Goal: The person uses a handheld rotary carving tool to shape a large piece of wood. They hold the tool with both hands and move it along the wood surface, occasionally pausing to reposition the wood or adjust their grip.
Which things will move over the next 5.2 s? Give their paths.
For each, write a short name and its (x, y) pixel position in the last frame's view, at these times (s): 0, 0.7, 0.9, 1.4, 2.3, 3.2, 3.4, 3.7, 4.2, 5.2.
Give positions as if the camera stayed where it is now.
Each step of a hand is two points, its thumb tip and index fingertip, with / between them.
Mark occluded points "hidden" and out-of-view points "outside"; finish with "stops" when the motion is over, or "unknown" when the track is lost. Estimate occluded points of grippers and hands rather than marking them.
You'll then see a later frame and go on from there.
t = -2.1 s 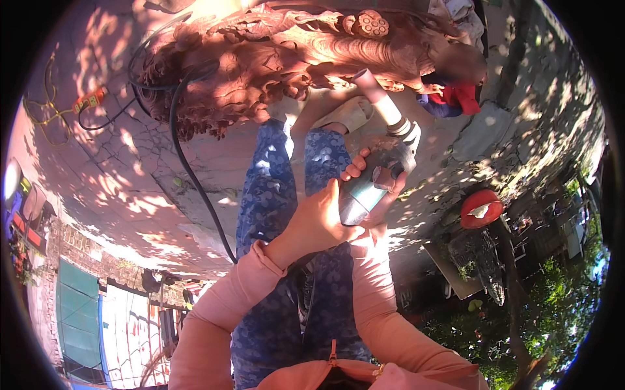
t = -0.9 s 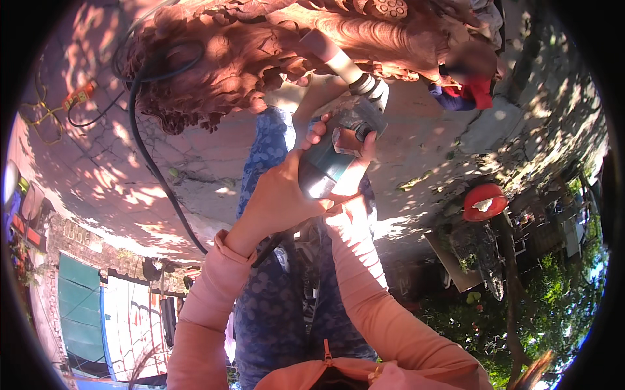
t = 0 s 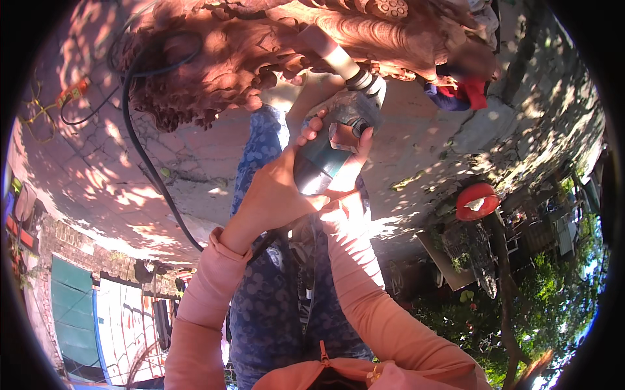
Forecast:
angle grinder with sanding drum: (339, 138) (337, 146) (352, 160) (348, 157) (380, 220) (368, 221) (374, 232) (365, 238) (360, 236) (323, 239)
carved wooden statue: (291, 49) (291, 49) (291, 49) (291, 49) (291, 49) (333, 33) (323, 41) (283, 21) (266, 15) (257, 21)
black power cord: (143, 156) (143, 156) (143, 156) (143, 156) (105, 205) (208, 242) stops
left hand: (324, 198)/(303, 154) (321, 204)/(300, 160) (340, 211)/(321, 170) (331, 212)/(310, 170) (70, 129)/(74, 102) (181, 17)/(172, 2) (205, 18)/outside (157, 36)/outside (119, 50)/(126, 15) (146, 49)/(146, 22)
right hand: (380, 131)/(326, 110) (378, 140)/(325, 120) (392, 151)/(346, 132) (391, 152)/(338, 126) (429, 215)/(390, 179) (409, 227)/(376, 186) (403, 232)/(381, 195) (397, 237)/(380, 206) (384, 239)/(368, 215) (356, 239)/(333, 217)

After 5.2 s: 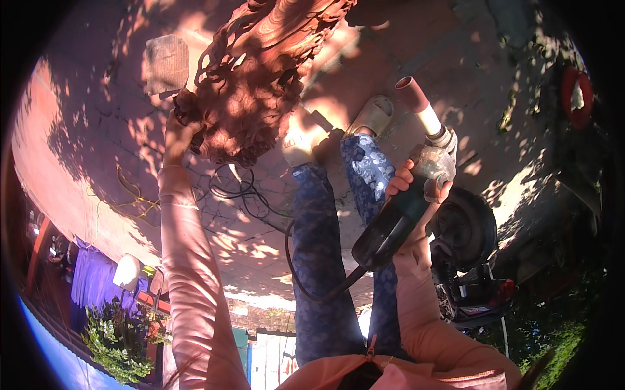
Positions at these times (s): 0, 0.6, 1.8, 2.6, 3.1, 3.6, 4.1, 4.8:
angle grinder with sanding drum: (415, 197) (410, 202) (409, 209) (406, 217) (405, 214) (425, 207) (433, 209) (424, 207)
carved wooden statue: (264, 63) (260, 45) (238, 34) (264, 32) (251, 46) (255, 57) stops
small wooden block stool: (166, 64) (166, 64) (166, 64) (166, 64) (166, 64) (166, 64) (175, 79) (222, 171)
left hand: (199, 124)/(187, 110) (189, 119)/(184, 106) (179, 124)/(178, 112) (272, 139)/(276, 128) (288, 122)/(289, 114) (154, 53)/(155, 32) (163, 90)/(154, 62) (226, 172)/(204, 166)
right hand: (455, 182)/(411, 165) (449, 191)/(408, 170) (441, 214)/(410, 183) (434, 221)/(412, 191) (439, 211)/(410, 186) (455, 193)/(429, 171) (478, 201)/(433, 169) (463, 192)/(420, 173)

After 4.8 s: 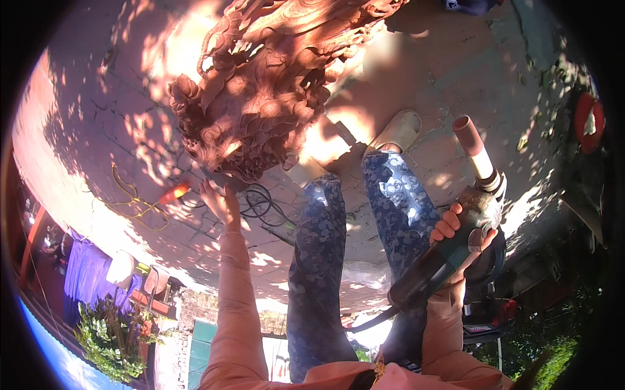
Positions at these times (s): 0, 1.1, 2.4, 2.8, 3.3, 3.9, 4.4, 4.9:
angle grinder with sanding drum: (459, 244) (439, 234) (420, 235) (413, 236) (452, 242) (539, 231) (555, 146) (595, 151)
carved wooden statue: (278, 63) (263, 86) (266, 60) (275, 52) (273, 50) outside outside (377, 1)
small wooden block stool: (227, 182) (242, 183) hidden hidden hidden hidden hidden hidden
left hand: (230, 182)/(206, 175) (240, 180)/(256, 168) (202, 161)/(213, 157) (210, 161)/(219, 154) (216, 161)/(223, 157) unknown
right hand: (498, 231)/(458, 208) (482, 214)/(437, 199) (461, 220)/(415, 202) (456, 217)/(413, 202) (485, 230)/(453, 206) (557, 237)/(550, 190) (570, 184)/(553, 124) unknown

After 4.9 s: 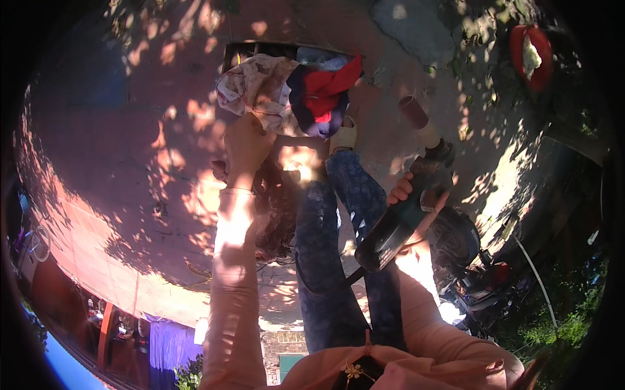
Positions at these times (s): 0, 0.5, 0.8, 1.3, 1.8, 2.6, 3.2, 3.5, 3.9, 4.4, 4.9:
angle grinder with sanding drum: (412, 205) (375, 200) (392, 286) (337, 298) (458, 246) (417, 202) (379, 266) (435, 237) (462, 206) (461, 165) (421, 151)
carved wooden statue: (271, 200) (237, 237) (233, 258) (236, 269) (233, 268) (247, 288) (241, 272) (247, 227) (264, 189) (272, 189) (277, 184)
left hand: (266, 133)/(256, 129) (253, 219)/(248, 217) (253, 247)/(245, 247) (261, 273)/(250, 269) (248, 276)/(241, 277) (259, 330)/(247, 333) (253, 288)/(240, 289) (271, 192)/(262, 190) (301, 116)/(294, 107) (304, 107)/(291, 95) (305, 209)/(301, 209)
right hand: (451, 194)/(408, 174) (439, 174)/(368, 153) (480, 293)/(367, 240) (389, 328)/(299, 256) (541, 237)/(452, 180) (470, 139)/(372, 142) (431, 243)/(344, 233) (480, 201)/(412, 198) (495, 173)/(446, 171) (490, 127)/(434, 131) (446, 109)/(382, 123)

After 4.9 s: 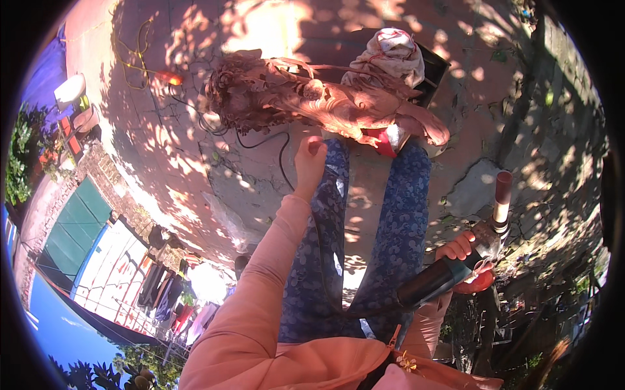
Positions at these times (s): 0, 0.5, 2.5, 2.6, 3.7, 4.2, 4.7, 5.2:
angle grinder with sanding drum: (465, 261) (396, 268) (306, 263) (304, 263) hidden hidden hidden (295, 244)
carved wooden statue: (317, 99) (317, 99) (310, 80) (309, 80) (312, 76) (315, 69) (312, 63) (300, 54)
left hand: (324, 148)/(319, 141) (250, 148)/(237, 141) (246, 105)/(235, 103) (245, 104)/(234, 102) (231, 90)/(221, 92) (235, 74)/(227, 76) (227, 53)/(222, 54) (226, 35)/(217, 41)
right hand: (490, 269)/(475, 236) (420, 278)/(412, 251) (332, 277)/(318, 246) (331, 276)/(316, 245) unknown

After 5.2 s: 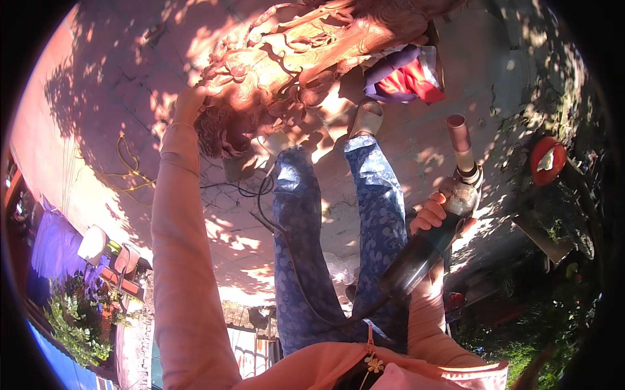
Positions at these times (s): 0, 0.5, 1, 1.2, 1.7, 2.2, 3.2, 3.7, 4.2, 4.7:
angle grinder with sanding drum: (441, 232) (392, 244) (410, 232) (412, 231) (415, 233) (415, 231) (402, 240) (346, 259) (256, 232) (254, 198)
carved wooden statue: (298, 60) (290, 53) (266, 69) (263, 68) (251, 69) (250, 69) (254, 77) (267, 81) (277, 64) (277, 64)
left hand: (213, 89)/(208, 100) (210, 83)/(203, 89) (207, 79)/(200, 85) (205, 80)/(196, 86) (194, 79)/(194, 81) (191, 80)/(190, 82) (200, 80)/(196, 89) (186, 110)/(187, 113) (273, 270)/(260, 228) (265, 230)/(269, 205)
right hand: (480, 221)/(444, 196) (431, 245)/(401, 215) (450, 228)/(416, 199) (452, 224)/(417, 197) (447, 228)/(420, 204) (447, 228)/(419, 201) (445, 239)/(416, 212) (398, 248)/(353, 222) (245, 217)/(241, 208) (238, 176)/(247, 182)

